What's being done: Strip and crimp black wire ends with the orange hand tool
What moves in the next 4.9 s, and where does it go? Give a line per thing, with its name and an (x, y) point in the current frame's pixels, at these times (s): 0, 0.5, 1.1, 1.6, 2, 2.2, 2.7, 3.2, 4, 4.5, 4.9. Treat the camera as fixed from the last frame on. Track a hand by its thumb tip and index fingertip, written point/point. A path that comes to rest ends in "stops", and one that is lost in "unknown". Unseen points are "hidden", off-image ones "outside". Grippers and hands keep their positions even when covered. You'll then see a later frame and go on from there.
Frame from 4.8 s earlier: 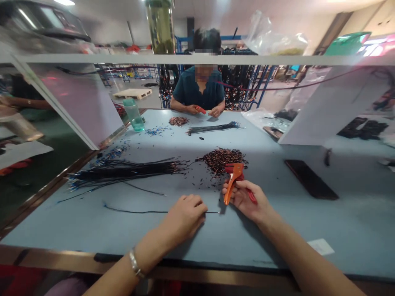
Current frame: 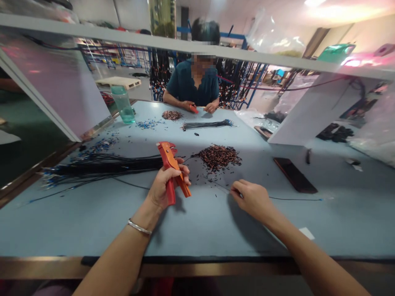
orange and red wire stripper: (172, 167) (166, 167) (165, 166) (166, 167) (166, 167) (166, 166) (157, 165) (153, 164) (150, 165) (158, 163) (171, 168)
black wire with blue tip: (272, 198) (270, 203) (239, 222) (237, 206) (258, 193) (253, 191) (244, 191) (239, 197) (241, 202) (258, 197) (267, 191)
left hand: (180, 173)/(182, 162) (174, 169)/(176, 161) (172, 168)/(174, 161) (173, 169)/(176, 162) (172, 168)/(175, 162) (172, 167)/(175, 162) (160, 164)/(164, 159) (154, 163)/(158, 159) (150, 163)/(155, 156) (159, 164)/(164, 159) (177, 167)/(183, 165)
right hand: (235, 190)/(235, 195) (236, 197)/(237, 204) (222, 220)/(222, 227) (217, 204)/(214, 207) (234, 191)/(233, 196) (231, 185)/(230, 188) (219, 186)/(217, 190) (219, 191)/(218, 195) (227, 193)/(226, 196) (240, 187)/(239, 190) (252, 185)/(252, 189)

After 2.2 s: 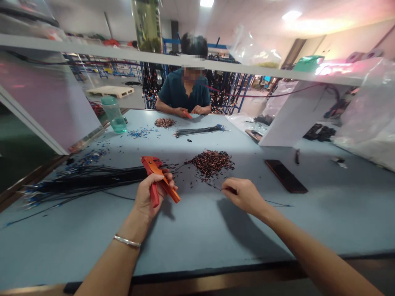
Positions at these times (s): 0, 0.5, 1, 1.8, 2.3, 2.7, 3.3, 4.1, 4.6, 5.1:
orange and red wire stripper: (157, 176) (149, 175) (144, 175) (142, 175) (149, 174) (163, 178) (184, 189) (195, 195) (201, 198) (200, 192)
black wire with blue tip: (247, 196) (238, 197) (233, 202) (236, 208) (252, 201) (261, 195) (238, 201) (232, 207) (232, 215) (235, 210)
left hand: (164, 177)/(167, 171) (152, 174)/(156, 169) (145, 174)/(149, 169) (142, 173)/(147, 167) (151, 174)/(156, 168) (169, 176)/(176, 174) (190, 203)/(193, 191) (198, 213)/(205, 199) (205, 225)/(208, 184) (201, 211)/(205, 202)
right hand: (225, 191)/(224, 194) (213, 192)/(211, 196) (214, 197)/(213, 202) (221, 199)/(221, 202) (234, 192)/(234, 195) (245, 189)/(246, 194) (218, 192)/(219, 198) (211, 201)/(210, 200) (200, 204)/(202, 209) (206, 192)/(203, 194)

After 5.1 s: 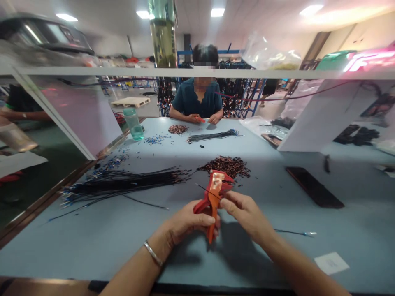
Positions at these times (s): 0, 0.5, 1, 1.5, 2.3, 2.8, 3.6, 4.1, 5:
orange and red wire stripper: (214, 200) (200, 183) (189, 178) (195, 182) (213, 191) (223, 205) (222, 205) (224, 209) (222, 206)
black wire with blue tip: (253, 222) (272, 220) (262, 221) (261, 232) (273, 231) (283, 236) stops
left hand: (216, 221)/(220, 211) (211, 205)/(208, 192) (196, 196)/(200, 184) (204, 203)/(205, 189) (206, 209)/(212, 191) (204, 209)/(213, 193) (204, 210)/(212, 191) (204, 212)/(212, 199) (203, 210)/(208, 204)
right hand: (221, 201)/(217, 202) (231, 193)/(229, 195) (226, 202)/(226, 209) (219, 210)/(216, 212) (230, 196)/(229, 201) (223, 202)/(223, 204) (222, 204)/(231, 213) (221, 209)/(221, 203) (226, 208)/(238, 215)

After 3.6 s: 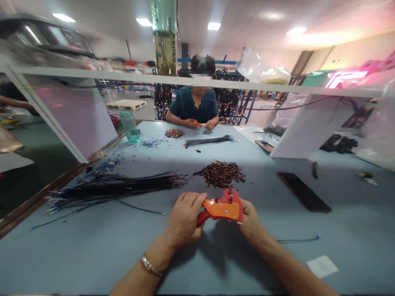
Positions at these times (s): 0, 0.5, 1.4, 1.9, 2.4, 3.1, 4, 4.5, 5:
orange and red wire stripper: (219, 210) (221, 215) (219, 211) (218, 209) (210, 197) (188, 188) (212, 201) (215, 202) (207, 201)
black wire with blue tip: (277, 240) (276, 240) (277, 241) (276, 241) (281, 243) (280, 241) (282, 243) (285, 243) (283, 234)
left hand: (202, 216)/(209, 197) (201, 218)/(209, 204) (200, 215)/(205, 209) (198, 217)/(203, 213) (197, 209)/(199, 203) (187, 194)/(197, 199) (208, 218)/(212, 207) (205, 217)/(210, 201) (206, 222)/(214, 217)
right hand: (220, 210)/(228, 219) (218, 215)/(218, 208) (223, 213)/(235, 221) (221, 212)/(233, 221) (220, 202)/(222, 209) (224, 200)/(224, 204) (232, 194)/(231, 200) (234, 193)/(230, 195) (239, 195)/(234, 195)

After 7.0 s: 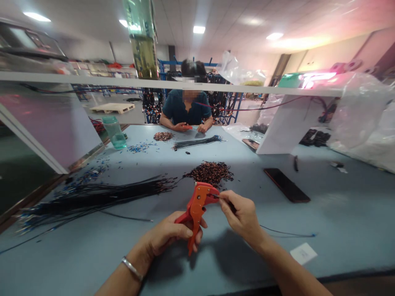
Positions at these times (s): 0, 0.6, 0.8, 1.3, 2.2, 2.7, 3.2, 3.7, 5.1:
orange and red wire stripper: (197, 210) (197, 210) (197, 210) (198, 211) (186, 195) (207, 212) (210, 217) (209, 216) (206, 210)
black wire with blue tip: (260, 225) (261, 225) (261, 225) (258, 228) (262, 237) (264, 241) (262, 241) (263, 240) (266, 243)
left hand: (192, 236)/(206, 228) (200, 231)/(197, 236) (201, 231)/(197, 236) (205, 232)/(196, 236) (190, 210)/(189, 207) (190, 224)/(197, 208) (191, 225)/(198, 208) (190, 226)/(197, 213) (188, 224)/(193, 219)
right hand: (222, 200)/(218, 202) (222, 200)/(219, 205) (222, 200)/(220, 206) (224, 200)/(220, 205) (215, 201)/(213, 203) (211, 210)/(213, 213) (210, 217)/(215, 221) (208, 217)/(211, 219) (209, 212)/(214, 220)

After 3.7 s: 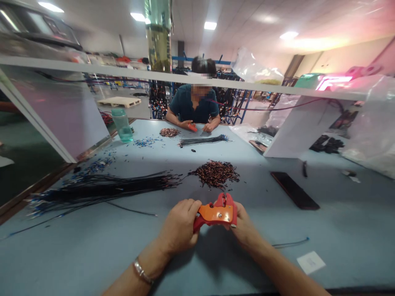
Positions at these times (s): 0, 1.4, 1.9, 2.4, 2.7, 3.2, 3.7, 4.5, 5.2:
orange and red wire stripper: (214, 215) (211, 209) (191, 192) (201, 205) (202, 207) stops
black wire with blue tip: (272, 244) (275, 247) (273, 238) (274, 234) (274, 235) (272, 237) (274, 238) (268, 235) (269, 237)
left hand: (195, 223)/(202, 211) (192, 221)/(198, 216) (197, 209)/(197, 208) (201, 225)/(205, 226) (202, 228)/(206, 227) (201, 228)/(206, 227) (203, 229)/(202, 229) (210, 230)/(200, 234) (207, 226)/(201, 229)
right hand: (214, 216)/(217, 218) (215, 211)/(220, 219) (222, 199)/(220, 200) (226, 196)/(226, 201) (227, 197)/(224, 201) (225, 198)/(225, 207) stops

